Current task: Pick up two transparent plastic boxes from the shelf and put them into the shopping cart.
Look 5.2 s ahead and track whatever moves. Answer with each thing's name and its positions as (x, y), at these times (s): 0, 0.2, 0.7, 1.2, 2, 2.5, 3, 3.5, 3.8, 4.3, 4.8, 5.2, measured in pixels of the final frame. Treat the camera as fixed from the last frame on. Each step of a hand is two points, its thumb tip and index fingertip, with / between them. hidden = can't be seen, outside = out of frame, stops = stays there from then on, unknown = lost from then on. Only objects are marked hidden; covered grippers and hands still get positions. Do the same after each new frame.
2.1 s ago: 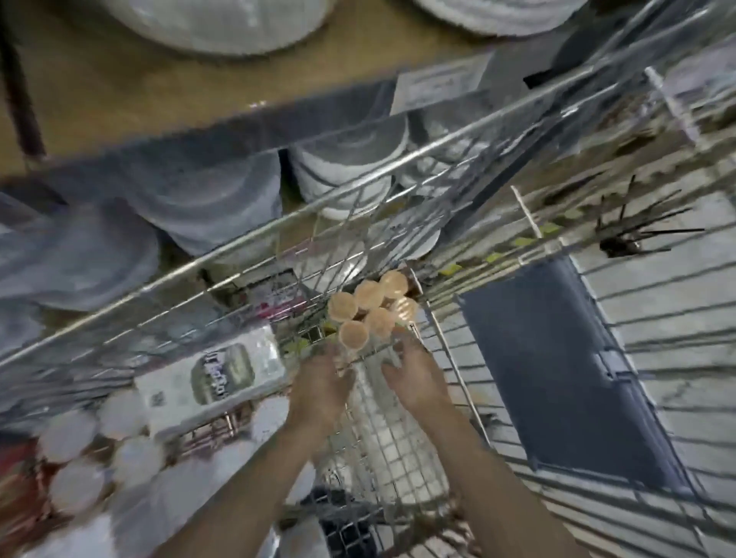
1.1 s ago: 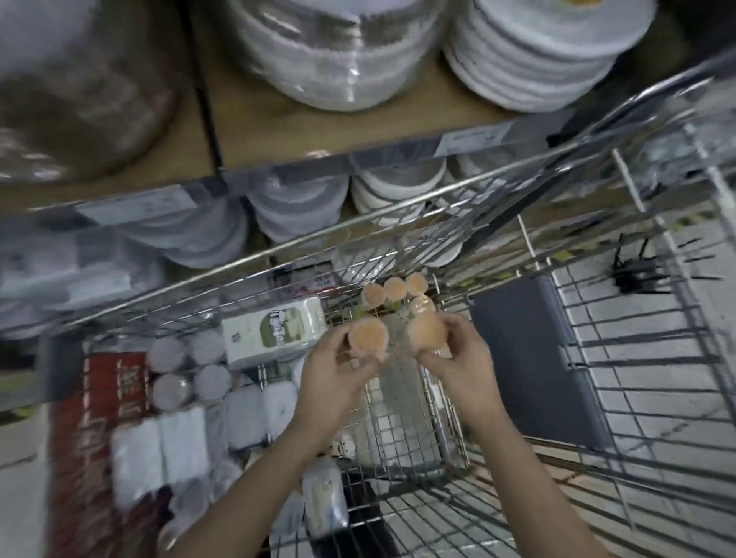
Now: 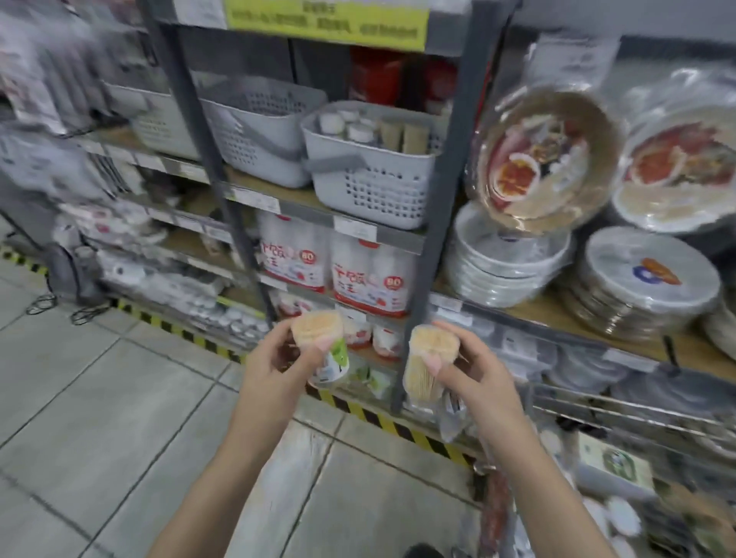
clear toothpick jar: (322, 345) (312, 277) (340, 115) (372, 110) (384, 143) (383, 142) hidden hidden hidden hidden hidden hidden
clear toothpick jar: (429, 361) (405, 293) (391, 128) (399, 123) (407, 145) (407, 144) hidden hidden hidden hidden hidden hidden
left hand: (328, 339)/(331, 318) (316, 267)/(320, 250) (344, 111)/(342, 104) (378, 107)/(378, 97) (383, 143)/(388, 124) (380, 140)/(388, 120) (390, 124)/(404, 112) (461, 373)/(500, 381) (525, 475)/(561, 464) (590, 444)/(602, 435) outside/(731, 509) (712, 527)/(695, 512)
right hand: (420, 357)/(429, 319) (394, 288)/(406, 254) (388, 137)/(400, 110) (397, 134)/(405, 113) (401, 154)/(424, 141) (401, 155)/(428, 136) (406, 143)/(420, 129) (505, 479)/(532, 471) outside outside outside outside

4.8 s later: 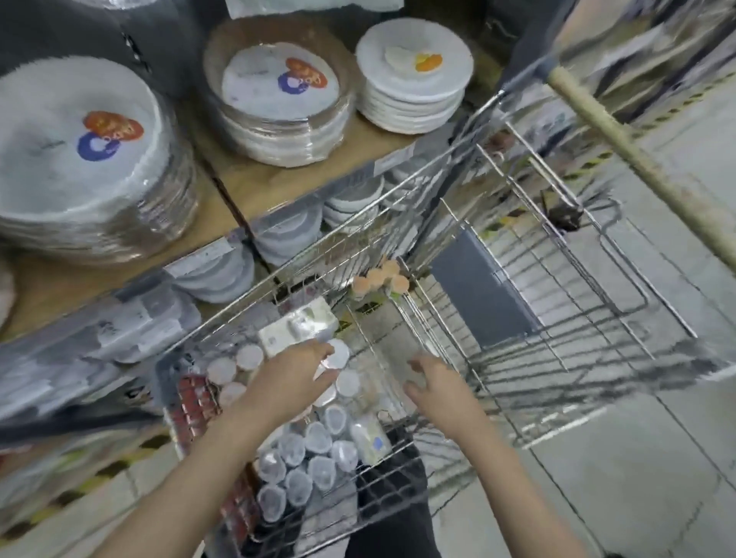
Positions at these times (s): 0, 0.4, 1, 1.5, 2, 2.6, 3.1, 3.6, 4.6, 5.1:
clear toothpick jar: (360, 286) (360, 286) (360, 287) (362, 292) (339, 303) hidden hidden hidden hidden hidden
clear toothpick jar: (398, 286) (398, 286) (391, 289) (394, 292) (396, 290) outside hidden hidden hidden hidden
left hand: (340, 360)/(338, 341) (371, 314)/(362, 309) (371, 294)/(352, 281) (372, 293)/(358, 281) (345, 315)/(324, 297) unknown
right hand: (406, 375)/(409, 353) (410, 313)/(413, 302) (386, 294)/(397, 282) (385, 295)/(391, 284) (386, 306)/(390, 284) outside unknown

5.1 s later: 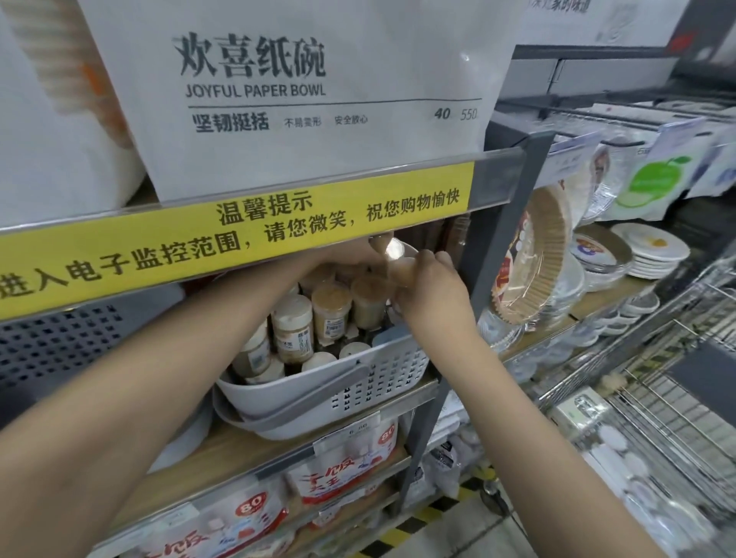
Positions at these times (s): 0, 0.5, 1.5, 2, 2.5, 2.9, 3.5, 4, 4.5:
clear toothpick jar: hidden (389, 254) (393, 260) (460, 277) hidden hidden hidden hidden hidden
clear toothpick jar: (403, 278) (398, 285) (410, 293) (470, 306) stops
right hand: (410, 287)/(415, 270) (417, 283)/(411, 279) (426, 287)/(426, 274) (695, 485)/(691, 447) outside outside (720, 414)/(710, 409) (631, 390)/(624, 373) (624, 391)/(619, 375)

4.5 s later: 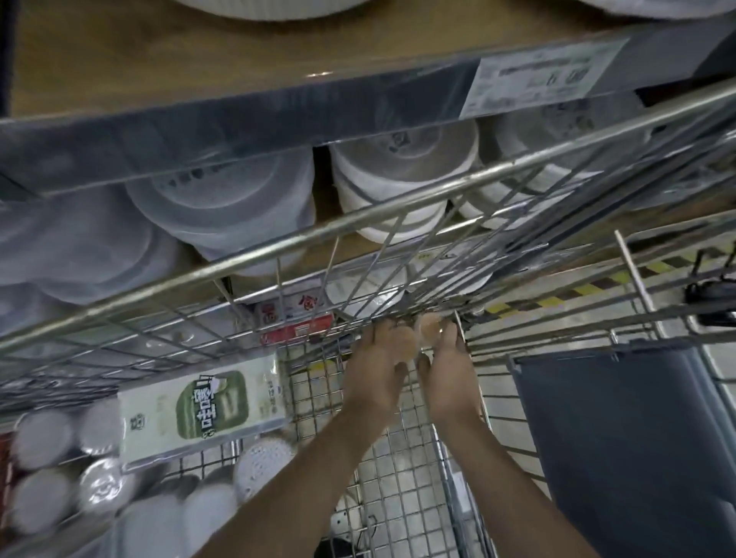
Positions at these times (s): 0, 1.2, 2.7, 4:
clear toothpick jar: (400, 343) outside hidden hidden
clear toothpick jar: (430, 329) outside hidden hidden
left hand: (399, 361)/(395, 321) outside unknown
right hand: (426, 356)/(442, 319) outside unknown

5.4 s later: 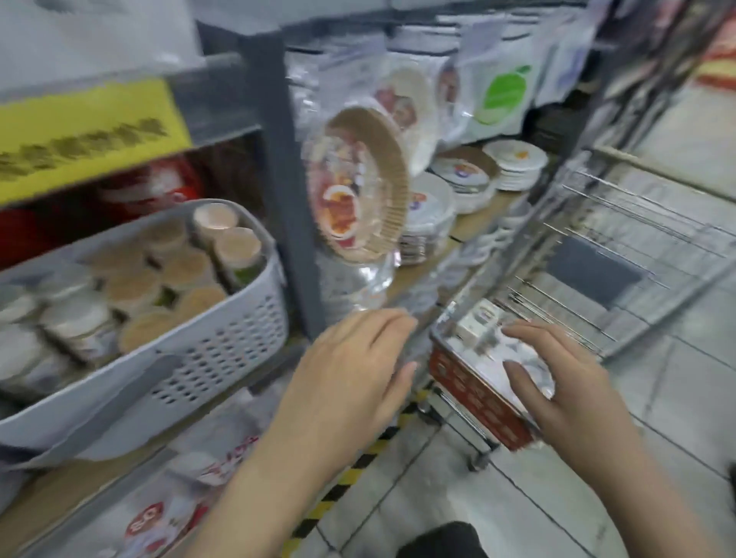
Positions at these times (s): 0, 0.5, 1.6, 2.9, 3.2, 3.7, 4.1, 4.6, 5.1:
clear plastic box with green label: (480, 321) (480, 321) (483, 316) (539, 323) (536, 328) (541, 330) (547, 322) (587, 299) (642, 257)
clear plastic box with green label: hidden hidden hidden (479, 325) (478, 328) (478, 328) (489, 311) (540, 270) (590, 251)
left hand: (421, 368)/(418, 335) (558, 389)/(550, 362) (483, 316)/(483, 317) (477, 337)/(463, 322) (478, 343)/(459, 322) (487, 347)/(462, 325) (495, 327)/(471, 302) (549, 285)/(517, 261) (614, 248)/(552, 253)
right hand: (511, 368)/(503, 342) (643, 458)/(632, 436) (480, 316)/(493, 329) (538, 322)/(534, 340) (535, 331)/(532, 344) (539, 334)/(537, 343) (546, 324)/(543, 337) (585, 306)/(588, 314) (648, 274)/(625, 269)

